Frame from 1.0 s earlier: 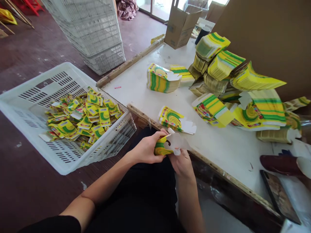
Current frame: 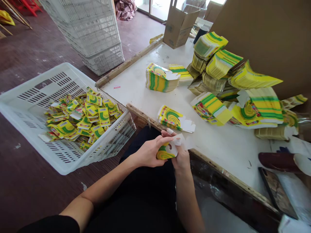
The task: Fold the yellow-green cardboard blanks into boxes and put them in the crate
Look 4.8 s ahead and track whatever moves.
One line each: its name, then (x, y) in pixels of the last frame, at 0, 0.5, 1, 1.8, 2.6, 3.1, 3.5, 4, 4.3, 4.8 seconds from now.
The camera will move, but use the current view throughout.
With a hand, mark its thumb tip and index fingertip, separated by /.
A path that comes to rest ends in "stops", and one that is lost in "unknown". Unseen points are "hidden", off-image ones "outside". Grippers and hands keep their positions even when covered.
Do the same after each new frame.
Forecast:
yellow-green cardboard box blank: (167, 150) (161, 148) (160, 145) (161, 143) stops
left hand: (164, 160)/(173, 140) (161, 156)/(164, 142) (163, 149)/(164, 134) (158, 152)/(163, 139) (158, 150)/(163, 137) (159, 151)/(164, 138) (159, 152)/(164, 138) (160, 151)/(165, 138) (162, 149)/(164, 136) (161, 151)/(162, 138)
right hand: (176, 137)/(166, 130) (162, 140)/(157, 131) (160, 145)/(159, 131) (158, 148)/(154, 143) (158, 147)/(154, 147) (159, 146)/(157, 143) (159, 147)/(158, 146) (159, 148)/(158, 144) (162, 145)/(165, 141) (162, 149)/(160, 145)

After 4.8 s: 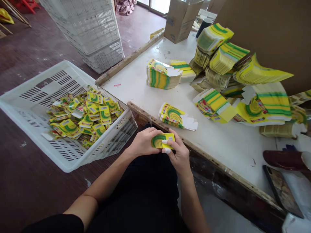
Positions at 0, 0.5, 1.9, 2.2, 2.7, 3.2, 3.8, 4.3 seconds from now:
yellow-green cardboard box blank: (163, 141) (167, 138) (163, 139) (162, 137) (109, 124) stops
yellow-green cardboard box blank: (176, 116) (176, 116) (176, 116) (176, 116) (174, 115) (174, 115) (151, 128) (152, 130)
left hand: (162, 149)/(163, 136) (162, 145)/(165, 133) (159, 145)/(162, 134) (159, 143)/(160, 131) (130, 127)/(125, 116) (160, 141)/(161, 132) (145, 122)/(156, 123) (150, 129)/(158, 126)
right hand: (163, 147)/(161, 143) (165, 143)/(180, 125) (163, 146)/(159, 139) (163, 141)/(168, 124) (177, 121)/(177, 115) (177, 122)/(182, 116) (153, 139)/(159, 134) (154, 140)/(161, 133)

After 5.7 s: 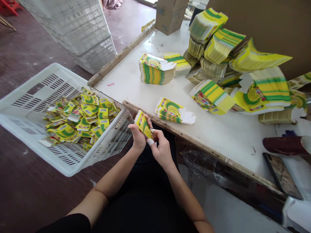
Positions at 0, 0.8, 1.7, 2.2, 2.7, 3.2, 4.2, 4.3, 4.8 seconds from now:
yellow-green cardboard box blank: (144, 126) (149, 128) (151, 129) (152, 131) (156, 130) (157, 130) (157, 130) (157, 130) (149, 132)
left hand: (122, 125)/(147, 119) (138, 118)/(153, 118) (143, 117)/(146, 125) (144, 117)/(151, 122) (150, 120)/(157, 122) (152, 123)/(156, 122) (153, 123)/(155, 123) (152, 123)/(155, 123) (144, 117)/(147, 121)
right hand: (148, 138)/(149, 134) (151, 137)/(151, 133) (153, 137)/(151, 141) (157, 134)/(154, 136) (161, 134)/(158, 135) (163, 134)/(160, 137) (163, 133)/(162, 140) (162, 133)/(161, 140) (156, 138)/(154, 144)

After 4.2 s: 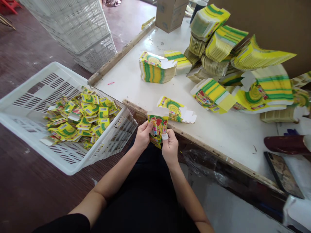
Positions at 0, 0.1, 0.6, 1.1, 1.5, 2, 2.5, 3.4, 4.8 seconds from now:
yellow-green cardboard box blank: (157, 129) (157, 129) (150, 131) (153, 139) (163, 138) (161, 140) (155, 134) (100, 114) (93, 113)
yellow-green cardboard box blank: (175, 109) (175, 109) (175, 109) (175, 109) (175, 109) (175, 109) (175, 109) (171, 109) (148, 126)
left hand: (153, 122)/(156, 122) (153, 122)/(155, 122) (145, 116)/(147, 120) (155, 155)/(156, 124) (161, 147)/(163, 131) (161, 147)/(165, 135) (153, 140)/(155, 130) (113, 116)/(97, 105) (141, 124)/(146, 124)
right hand: (163, 132)/(162, 139) (163, 132)/(162, 139) (156, 137)/(155, 143) (164, 142)/(157, 145) (171, 137)/(175, 122) (161, 141)/(160, 123) (156, 141)/(152, 130) (176, 115)/(176, 108) (150, 137)/(151, 138)

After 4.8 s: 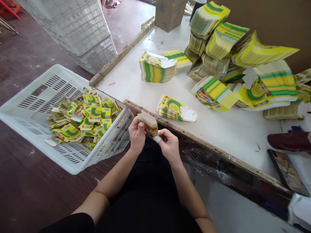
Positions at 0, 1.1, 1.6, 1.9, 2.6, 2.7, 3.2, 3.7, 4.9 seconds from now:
yellow-green cardboard box blank: (149, 125) (165, 140) (158, 134) (157, 134) (151, 133) (137, 125) (129, 125) (89, 131) (89, 131)
left hand: (142, 123)/(147, 123) (163, 147)/(165, 137) (160, 141)/(159, 127) (154, 141)/(157, 129) (148, 140)/(149, 127) (136, 132)/(132, 120) (135, 127)/(132, 119) (155, 133)/(155, 126) (157, 135)/(157, 128)
right hand: (151, 136)/(153, 137) (169, 134)/(154, 123) (161, 137)/(156, 125) (161, 139)/(155, 130) (155, 135)/(154, 122) (160, 126)/(163, 112) (176, 117)/(174, 111) (174, 120)/(174, 114) (177, 120)/(177, 109)

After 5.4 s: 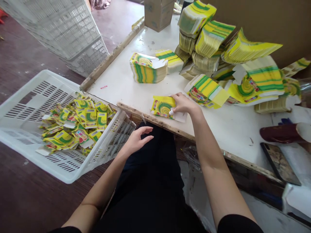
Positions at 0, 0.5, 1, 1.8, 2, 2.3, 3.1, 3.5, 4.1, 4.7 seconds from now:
yellow-green cardboard box blank: (166, 107) (165, 110) (164, 113) (163, 111) (164, 110) (165, 109) (139, 129) (150, 128) (160, 138) (151, 133)
left hand: (152, 136)/(153, 129) (156, 120)/(153, 107) (156, 118)/(155, 109) (158, 118)/(155, 109) (157, 118)/(153, 106) (155, 119)/(143, 103) (116, 131)/(139, 123) (140, 125)/(143, 121) (159, 144)/(160, 126) (156, 139)/(154, 124)
right hand: (170, 113)/(168, 98) (169, 113)/(164, 106) (169, 116)/(164, 108) (172, 119)/(169, 115) (173, 120)/(169, 115) (169, 122)/(171, 119) (142, 141)/(143, 141) (167, 129)/(160, 131) (162, 132)/(161, 117) (153, 138)/(147, 125)

